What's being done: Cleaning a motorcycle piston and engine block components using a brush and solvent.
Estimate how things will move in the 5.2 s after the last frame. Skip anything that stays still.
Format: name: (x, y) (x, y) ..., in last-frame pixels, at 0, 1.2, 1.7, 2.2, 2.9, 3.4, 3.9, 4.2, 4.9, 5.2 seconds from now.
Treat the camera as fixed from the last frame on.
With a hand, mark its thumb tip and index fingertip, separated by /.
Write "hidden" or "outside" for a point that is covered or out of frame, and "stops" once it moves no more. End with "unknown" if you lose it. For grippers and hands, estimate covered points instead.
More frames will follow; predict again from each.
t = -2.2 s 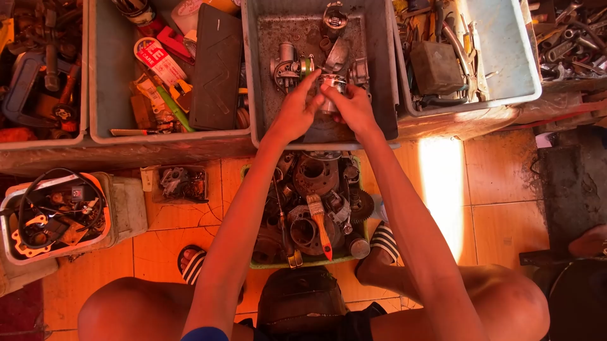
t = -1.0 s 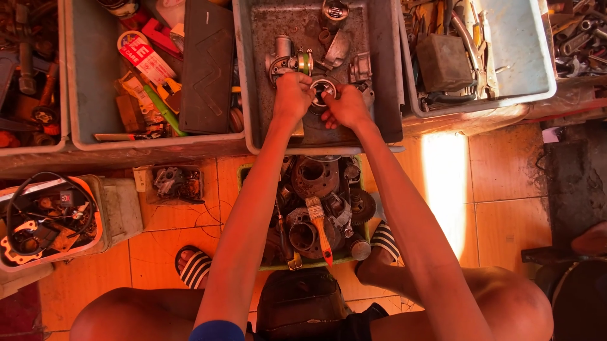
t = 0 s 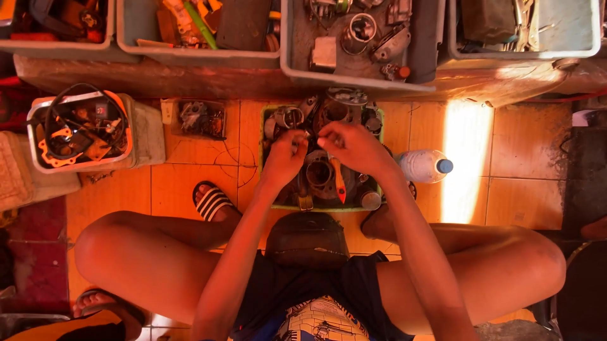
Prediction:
metal engine cover with spout: hidden (289, 153) (294, 152) (293, 155) (295, 151) (296, 148) (294, 145) (295, 144) (301, 141) (303, 145)
long screwdriver: (308, 173) (308, 173) (308, 173) (308, 173) (308, 173) (308, 173) (305, 168) (304, 165) (306, 157) hidden
left hand: (306, 143)/(306, 136) (291, 163)/(280, 152) (295, 157)/(289, 144) (295, 160)/(290, 146) (294, 154)/(287, 143) (304, 160)/(286, 143) (295, 155)/(281, 142) (289, 155)/(277, 142) (296, 148)/(286, 138) (286, 143)/(282, 134)
right hand: (322, 141)/(321, 136) (300, 164)/(300, 151) (300, 154)/(295, 138) (306, 158)/(295, 144) (302, 153)/(303, 140) (304, 146)/(302, 135) (298, 140)/(297, 127) (300, 147)/(299, 131) (307, 142)/(314, 127) (314, 141)/(323, 131)

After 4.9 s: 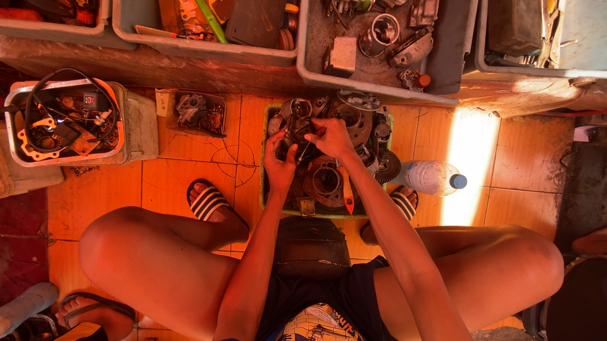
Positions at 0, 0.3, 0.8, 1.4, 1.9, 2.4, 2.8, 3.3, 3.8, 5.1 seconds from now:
metal engine cover with spout: (298, 135) (301, 139) (306, 147) (327, 158) (340, 170) (349, 172) (336, 168) (316, 167) (323, 170) (324, 177)
paintbrush with red-tipped handle: (346, 186) (346, 186) (346, 186) (346, 186) (346, 186) (346, 186) (346, 186) (343, 172) (344, 171) (390, 169)
long screwdriver: (303, 153) hidden hidden hidden (318, 154) stops
left hand: (294, 143)/(283, 132) (283, 138)/(279, 128) (293, 135)/(301, 125) (308, 155)/(304, 136) (324, 162)/(323, 142) (331, 165)/(314, 138) (326, 156)/(324, 149) (307, 150)/(313, 148) (313, 158)/(317, 159) (310, 147)/(313, 141)
right hand: (305, 136)/(312, 120) (312, 135)/(322, 124) (319, 137)/(323, 136) (318, 172)/(336, 146) (351, 164)/(337, 165) (363, 159)/(341, 170) (333, 169)/(344, 160) (355, 202)/(341, 188) (352, 199)/(337, 192) (401, 174)/(383, 169)

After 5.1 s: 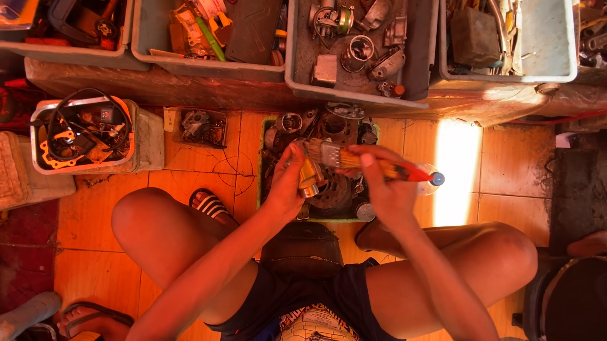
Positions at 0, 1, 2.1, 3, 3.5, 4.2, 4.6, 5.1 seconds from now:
paintbrush with red-tipped handle: (365, 162) (336, 172) (344, 166) (331, 166) (329, 169) (357, 147) (358, 155) (362, 159)
left hand: (294, 144)/(300, 143) (291, 155)/(289, 158) (326, 188)/(301, 157) (324, 196)/(293, 155) (321, 186)/(295, 153) (320, 187)/(304, 148) (325, 200)/(315, 151) (328, 202)/(318, 153)
right hand: (363, 154)/(350, 152) (324, 165)/(319, 168) (333, 156)/(333, 159) (322, 163)/(320, 167) (318, 164)/(314, 167) (351, 136)/(346, 142) (354, 143)/(349, 148) (357, 147)/(349, 153)

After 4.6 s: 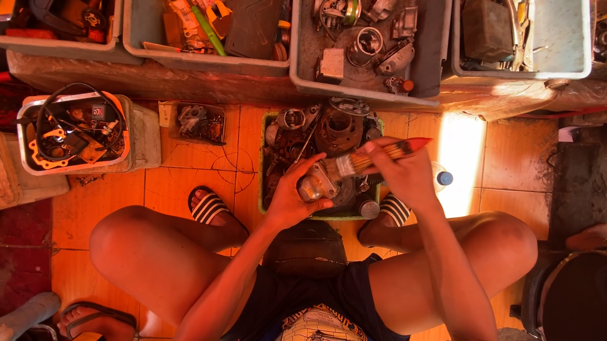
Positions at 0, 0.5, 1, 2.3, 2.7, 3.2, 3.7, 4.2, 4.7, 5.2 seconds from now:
metal engine cover with spout: (316, 183) (323, 185) (316, 178) (308, 176) (307, 176) (299, 174) (298, 172) (296, 175) (291, 172) (302, 179)
paintbrush with red-tipped handle: (372, 158) (377, 163) (371, 166) (362, 167) (352, 173) (343, 186) (343, 187) (343, 185) (344, 192) (346, 189)
left hand: (336, 205)/(325, 153) (339, 207)/(327, 155) (336, 198)/(319, 149) (306, 162)/(303, 153) (303, 161)/(296, 158) (284, 150)/(293, 154) (284, 146)/(279, 159) (275, 149)/(292, 156) (265, 151)/(293, 152) (289, 157)/(299, 159)
right hand: (368, 146)/(362, 150) (371, 151)/(362, 157) (366, 156)/(359, 159) (351, 157)/(342, 158) (343, 165)/(335, 166) (332, 179)/(327, 175) (331, 176)/(324, 173) (330, 176)/(322, 170) (325, 186)/(321, 179) (329, 179)/(324, 168)

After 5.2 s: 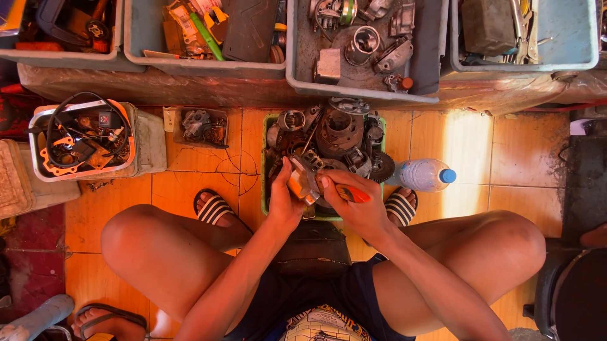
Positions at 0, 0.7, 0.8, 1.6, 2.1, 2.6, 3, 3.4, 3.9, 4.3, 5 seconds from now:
metal engine cover with spout: (303, 180) (309, 185) (309, 186) (305, 189) (299, 181) (321, 167) (325, 165) (335, 172) (321, 184) (315, 192) (313, 197)
paintbrush with red-tipped handle: (341, 190) (343, 183) (332, 186) (357, 172) (324, 190) (328, 175) (339, 165) (362, 163) (347, 169) (371, 168) (363, 167)
left hand: (288, 159)/(299, 160) (292, 169)/(299, 166) (292, 169)/(297, 169) (292, 166)/(302, 168) (280, 163)/(293, 162) (282, 164)/(302, 157) (284, 167)/(302, 155) (305, 163)/(303, 146) (304, 164)/(308, 156) (290, 162)/(316, 159) (295, 156)/(322, 166)
right hand: (325, 180)/(320, 170) (329, 172)/(322, 166) (326, 180)/(321, 181) (347, 162)/(333, 165) (318, 190)/(312, 173) (308, 195)/(340, 150) (313, 184)/(339, 151) (331, 181)/(336, 176) (332, 172)/(334, 161) (381, 162)/(356, 147) (346, 164)/(350, 159)

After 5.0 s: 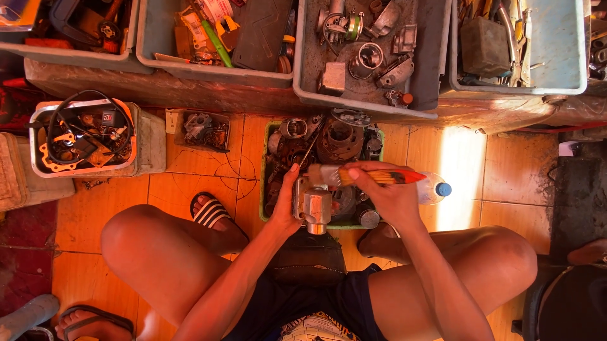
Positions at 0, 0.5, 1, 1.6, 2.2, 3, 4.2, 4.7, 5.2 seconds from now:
metal engine cover with spout: (314, 204) (314, 206) (324, 202) (316, 193) (306, 189) (308, 191) (301, 185) (303, 176) (300, 170)
paintbrush with red-tipped handle: (365, 176) (367, 171) (360, 176) (349, 182) (344, 193) (349, 182) (343, 190) (345, 193) (338, 198)
left hand: (299, 163)/(323, 174) (299, 164)/(328, 181) (310, 165)/(316, 178) (297, 164)/(306, 171) (284, 166)/(293, 177) (288, 164)/(295, 166) (278, 165)/(283, 169) (283, 159)/(282, 166) (273, 156)/(278, 162)
right hand: (349, 172)/(353, 168) (349, 165)/(351, 164) (345, 167)/(346, 168) (330, 175)/(330, 178) (330, 184)/(329, 183) (335, 172)/(335, 173) (329, 184)/(328, 182) (329, 185)/(327, 178) (320, 194)/(318, 184)

